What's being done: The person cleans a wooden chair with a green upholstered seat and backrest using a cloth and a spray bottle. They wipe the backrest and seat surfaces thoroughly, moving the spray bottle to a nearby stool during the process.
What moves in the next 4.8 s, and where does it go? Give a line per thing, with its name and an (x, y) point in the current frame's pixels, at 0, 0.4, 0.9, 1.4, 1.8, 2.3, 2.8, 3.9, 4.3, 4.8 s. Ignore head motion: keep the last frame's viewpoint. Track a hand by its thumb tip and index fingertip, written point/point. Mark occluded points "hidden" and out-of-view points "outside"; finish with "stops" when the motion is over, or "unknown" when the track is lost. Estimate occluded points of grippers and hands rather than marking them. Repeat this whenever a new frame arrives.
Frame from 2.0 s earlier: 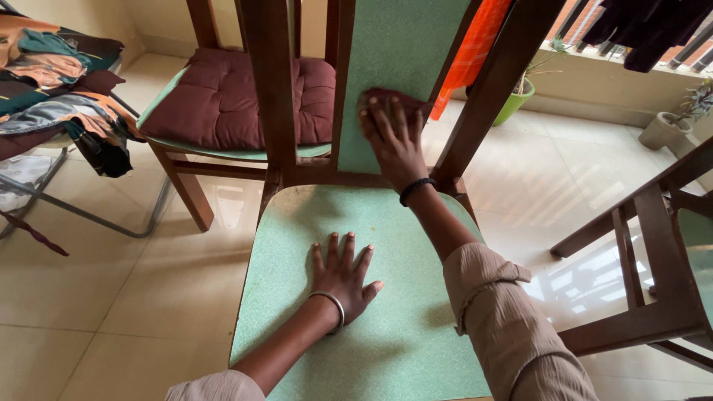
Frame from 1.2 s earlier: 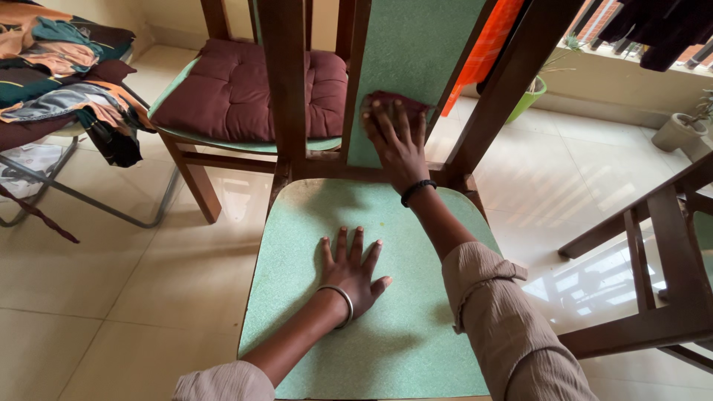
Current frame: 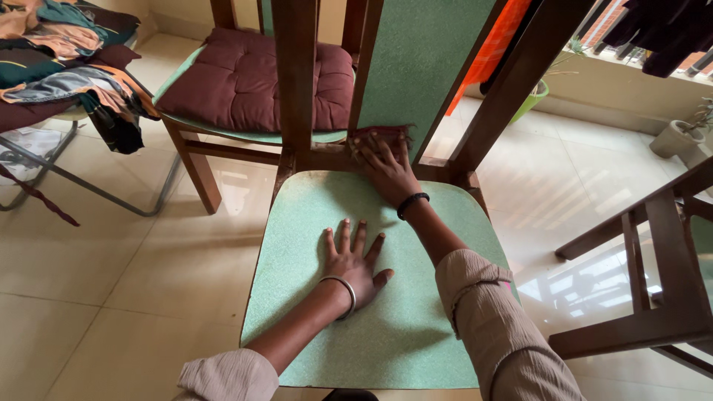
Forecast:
maroon checked cloth: (380, 140) (395, 138) (388, 191) (389, 191) (388, 188) (388, 187) (385, 186) (382, 208) (396, 206) (393, 208)
left hand: (391, 270)/(381, 232) (390, 269)/(379, 231) (391, 273)/(379, 234) (389, 275)/(378, 236) (390, 271)/(379, 231) (389, 269)/(380, 229) (390, 272)/(379, 232) (406, 229)/(396, 198) (420, 224)/(401, 190) (419, 225)/(403, 193)
right hand: (372, 170)/(355, 148) (387, 168)/(374, 143) (376, 214)/(367, 185) (374, 218)/(369, 190) (369, 211)/(371, 184) (370, 212)/(369, 184) (364, 205)/(364, 179) (404, 218)/(406, 205) (409, 320)/(420, 280) (421, 327)/(429, 288)

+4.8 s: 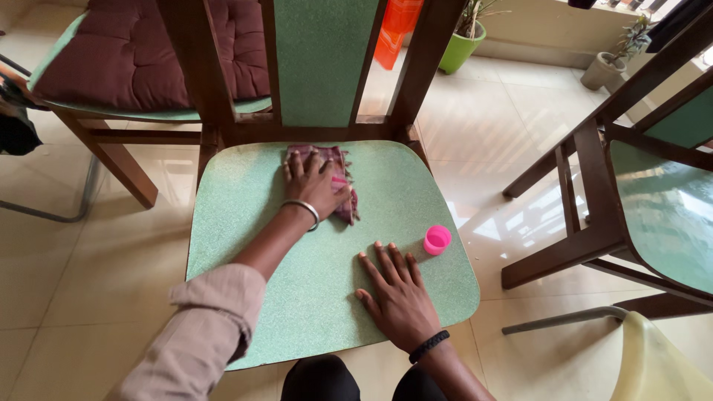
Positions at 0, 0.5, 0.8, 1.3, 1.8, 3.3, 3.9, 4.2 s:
maroon checked cloth: (323, 177) (336, 183) (336, 164) (365, 177) (377, 162) (375, 163) (345, 170) (350, 165)
left hand: (351, 191)/(332, 160) (362, 198)/(348, 166) (361, 174)/(345, 147) (381, 188)/(375, 160) (396, 169)/(388, 145) (395, 175)/(395, 151) (358, 187)/(367, 163) (365, 176)/(367, 156)

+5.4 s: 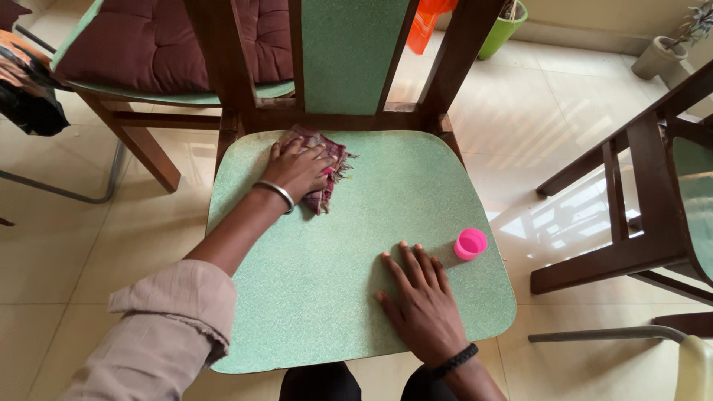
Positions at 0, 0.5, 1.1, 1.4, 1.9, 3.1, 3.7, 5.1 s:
maroon checked cloth: (314, 163) (309, 168) (298, 156) (273, 156) (304, 155) (280, 155) (254, 160) (282, 177)
left hand: (329, 183)/(334, 158) (322, 192)/(329, 165) (313, 175)/(316, 152) (288, 175)/(288, 153) (316, 175)/(326, 151) (294, 172)/(293, 155) (280, 181)/(271, 157) (310, 201)/(306, 173)
right hand: (378, 293)/(389, 251) (333, 253)/(346, 210) (332, 253)/(344, 209) (333, 253)/(344, 209) (333, 251)/(344, 208) (334, 252)/(345, 209) (336, 253)/(347, 209) (350, 286)/(351, 245)

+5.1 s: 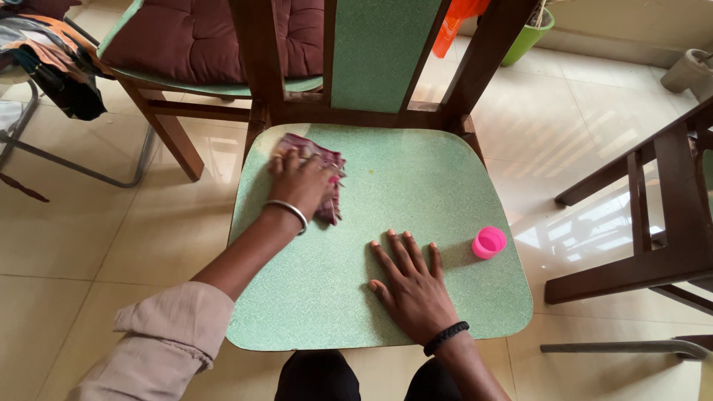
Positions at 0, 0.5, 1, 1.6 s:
maroon checked cloth: (311, 172) (276, 168) (275, 203) (283, 206)
left hand: (337, 196)/(334, 170) (291, 186)/(292, 166) (289, 225)/(294, 200) (309, 235)/(303, 194)

